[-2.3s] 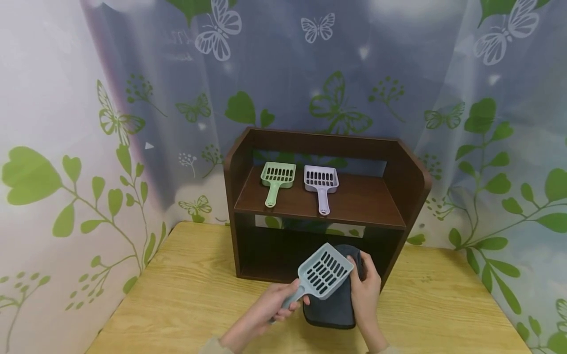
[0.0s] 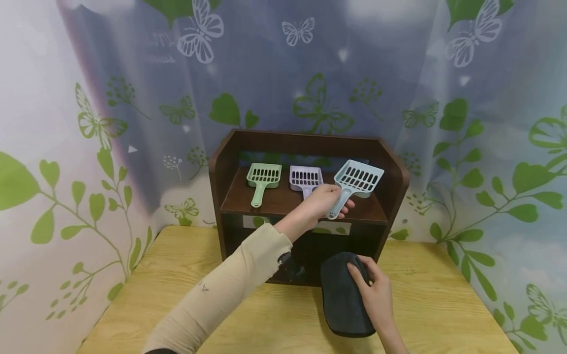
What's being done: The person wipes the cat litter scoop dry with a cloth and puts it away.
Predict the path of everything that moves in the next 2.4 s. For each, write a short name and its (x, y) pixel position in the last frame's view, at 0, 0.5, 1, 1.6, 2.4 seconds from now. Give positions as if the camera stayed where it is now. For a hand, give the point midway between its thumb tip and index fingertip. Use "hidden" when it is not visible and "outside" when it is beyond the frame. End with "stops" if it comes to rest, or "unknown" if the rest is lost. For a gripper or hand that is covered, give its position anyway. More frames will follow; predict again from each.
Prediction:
dark gray cloth: (346, 294) (353, 297) (358, 300) (380, 300) (395, 311)
right hand: (345, 256) (350, 258) (355, 260) (374, 261) (383, 273)

